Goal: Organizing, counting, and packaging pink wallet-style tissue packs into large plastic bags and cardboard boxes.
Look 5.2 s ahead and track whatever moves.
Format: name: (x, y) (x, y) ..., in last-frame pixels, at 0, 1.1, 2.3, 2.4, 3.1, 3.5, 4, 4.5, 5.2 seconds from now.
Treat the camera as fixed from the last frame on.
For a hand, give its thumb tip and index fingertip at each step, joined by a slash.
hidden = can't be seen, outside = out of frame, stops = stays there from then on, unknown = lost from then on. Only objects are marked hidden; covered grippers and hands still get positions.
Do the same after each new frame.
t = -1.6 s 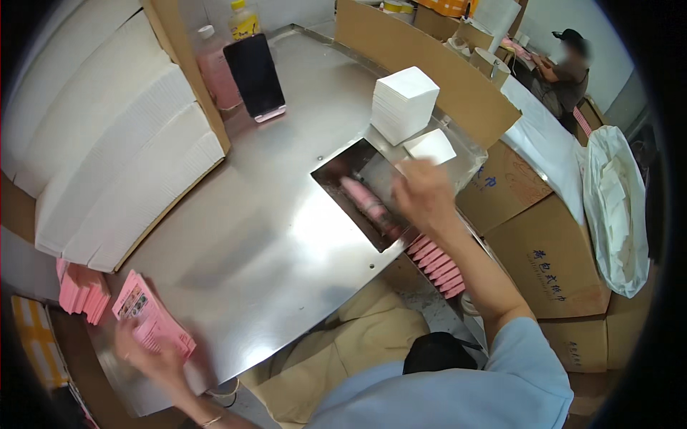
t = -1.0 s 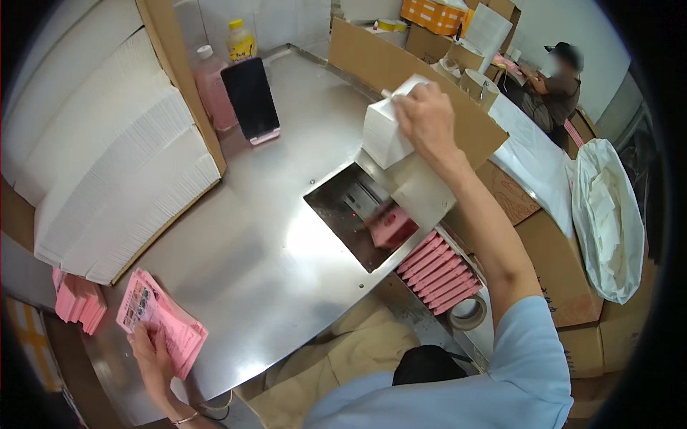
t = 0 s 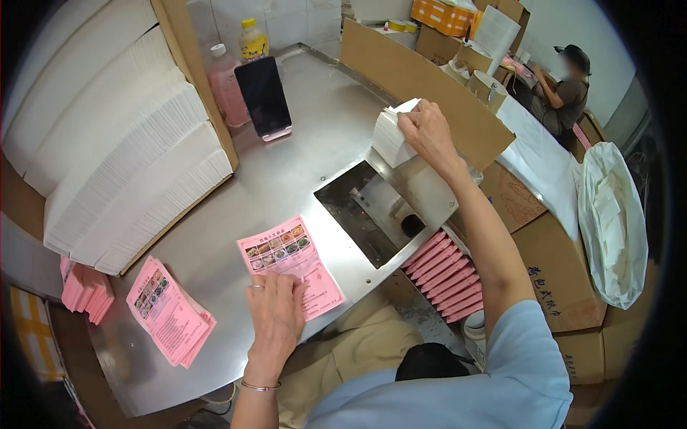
pink tissue wallet: (290, 268) (319, 256) (311, 237) (311, 232) (387, 212) (387, 212) hidden hidden hidden
pink tissue wallet: (169, 310) (169, 310) (169, 310) (169, 310) (174, 314) (291, 273) (314, 270) (297, 261) (308, 270)
stack of white tissues: (396, 135) (396, 135) (396, 135) (396, 135) (401, 155) (406, 164) stops
small bunch of white tissues: hidden hidden hidden hidden hidden hidden (326, 310) (295, 265) hidden
left hand: (300, 285)/(295, 285) (336, 293)/(300, 252) (328, 298)/(315, 249) (328, 293)/(315, 243) (175, 331)/(170, 327) (300, 294)/(294, 289) (323, 316)/(304, 276) (321, 289)/(294, 263) (317, 287)/(294, 277)
right hand: (401, 124)/(402, 122) (316, 284)/(306, 267) (323, 269)/(316, 250) (320, 258)/(314, 239) (393, 172)/(399, 139) (411, 156)/(413, 150) (343, 333)/(323, 324) (409, 154)/(416, 142) (415, 157)/(415, 156)

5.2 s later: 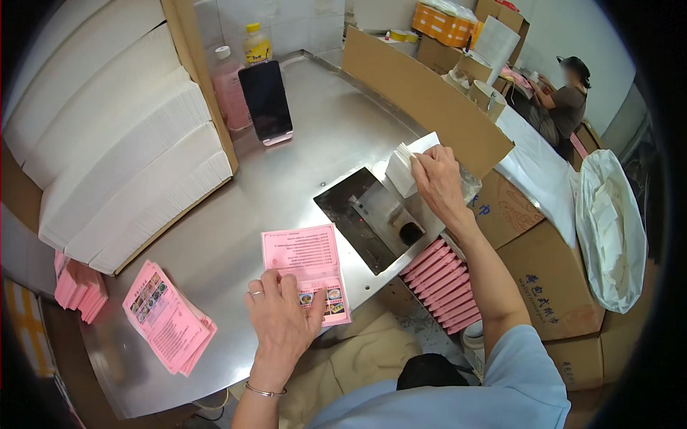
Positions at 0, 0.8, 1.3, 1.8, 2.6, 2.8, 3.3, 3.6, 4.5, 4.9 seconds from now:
pink tissue wallet: (306, 275) (350, 222) (389, 219) hidden hidden hidden hidden hidden hidden hidden
pink tissue wallet: (167, 316) (167, 316) (195, 292) (320, 265) (327, 272) (316, 268) (357, 226) (387, 216) hidden hidden
pink tissue wallet: hidden hidden hidden (169, 316) (169, 316) (169, 316) (169, 316) (170, 317) (287, 275) (302, 271)
small bunch of white tissues: hidden hidden hidden hidden (416, 157) (326, 307) hidden hidden hidden hidden
small bunch of white tissues: hidden hidden hidden hidden hidden hidden hidden (416, 153) (289, 276) (293, 288)
left hand: (315, 292)/(292, 282) (277, 327)/(275, 307) (196, 314)/(193, 304) (340, 303)/(306, 256) (337, 302)/(314, 276) (312, 308)/(294, 264) (247, 333)/(247, 317) (173, 345)/(164, 326) (326, 304)/(290, 272) (328, 296)/(300, 275)
right hand: (414, 164)/(414, 163) (373, 242)/(376, 237) (409, 162)/(410, 161) (329, 268)/(318, 252) (421, 174)/(413, 154) (340, 337)/(316, 328) (372, 222)/(374, 222) (408, 171)/(415, 170) (381, 208)/(380, 190) (405, 171)/(410, 175)

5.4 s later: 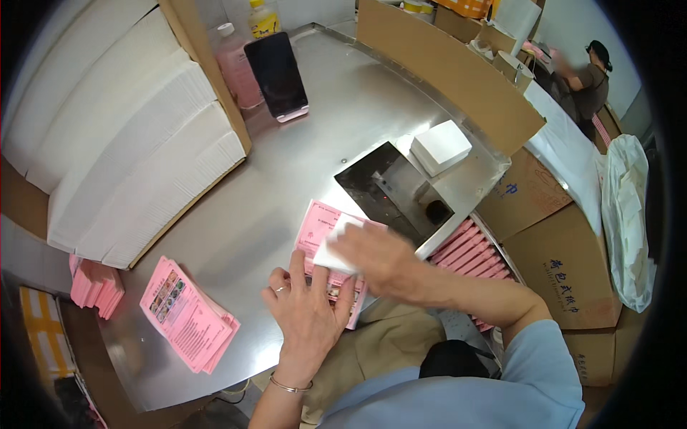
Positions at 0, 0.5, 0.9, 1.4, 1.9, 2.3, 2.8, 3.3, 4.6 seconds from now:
pink tissue wallet: (335, 263) (320, 253) (369, 199) (412, 197) hidden hidden hidden hidden hidden
pink tissue wallet: (188, 313) (188, 313) (188, 313) (186, 306) (323, 270) (336, 255) (316, 262) (340, 268) (410, 196)
pink tissue wallet: hidden hidden hidden hidden (185, 318) (185, 318) (185, 318) (185, 318) (195, 307)
small bunch of white tissues: (339, 245) (335, 275) hidden hidden hidden hidden hidden hidden hidden
left hand: (346, 283)/(323, 264) (330, 292)/(309, 249) (306, 328)/(296, 295) (187, 318)/(183, 312) (332, 299)/(324, 288) (359, 301)/(325, 254) (334, 282)/(302, 258) (342, 293)/(320, 268) (205, 326)/(198, 322)
right hand: (361, 259)/(339, 238) (338, 294)/(326, 274) (394, 217)/(392, 213) (425, 153)/(433, 152) (436, 152)/(434, 134) (343, 259)/(335, 240) (423, 160)/(431, 155) (440, 155)/(438, 135) (425, 149)/(431, 150)

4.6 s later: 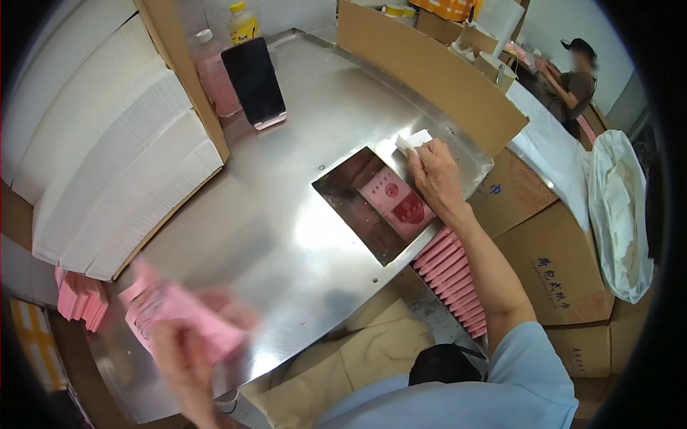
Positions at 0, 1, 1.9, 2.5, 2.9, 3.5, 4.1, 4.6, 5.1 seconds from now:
pink tissue wallet: (182, 316) (333, 285) (292, 283) (287, 309) stops
small bunch of white tissues: (413, 140) (356, 202) (303, 302) hidden hidden hidden hidden hidden hidden
long row of white tissues: (110, 159) (110, 159) (110, 159) (110, 159) (110, 160) (108, 159) (103, 169) (234, 198) (225, 196)
left hand: (193, 335)/(186, 331) (335, 308)/(324, 282) (317, 309)/(281, 293) (159, 266)/(119, 252) (81, 250)/(57, 259) (78, 236)/(50, 234) (90, 240)/(54, 237) (229, 287)/(175, 257) (193, 261)/(147, 241)
right hand: (410, 156)/(416, 157) (373, 232)/(360, 207) (440, 180)/(442, 168) (191, 119)/(203, 75) (208, 101)/(216, 77) (159, 130)/(160, 82) (166, 140)/(168, 97) (322, 172)/(329, 139) (320, 173)/(329, 137)

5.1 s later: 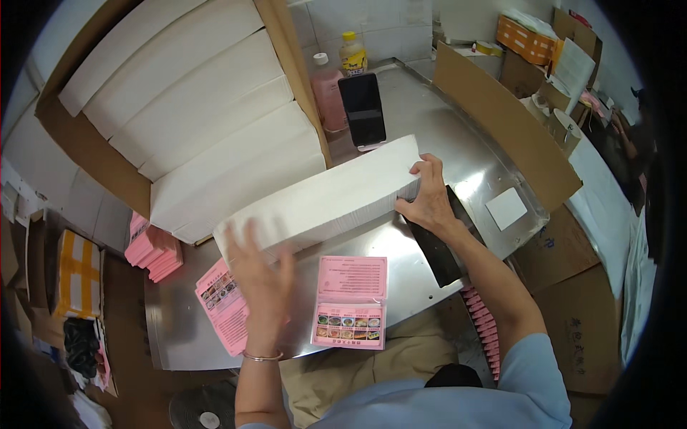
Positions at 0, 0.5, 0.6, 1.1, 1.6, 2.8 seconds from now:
long row of white tissues: (320, 201) (300, 217) (300, 214) (277, 221) (275, 223) (307, 213)
stack of white tissues: hidden (460, 128) (476, 132) (482, 138) stops
stack of white tissues: hidden hidden hidden (351, 177) (447, 144) (447, 144)
left hand: (282, 247)/(246, 222) (387, 222)/(396, 182) (388, 221)/(395, 182) (357, 246)/(350, 196) (351, 240)/(346, 199) (319, 217)/(273, 201)
right hand: (403, 198)/(416, 169) (460, 163)/(474, 140) (470, 164)/(468, 139) (354, 206)/(361, 177) (388, 209)/(371, 169) (366, 203)/(376, 168)

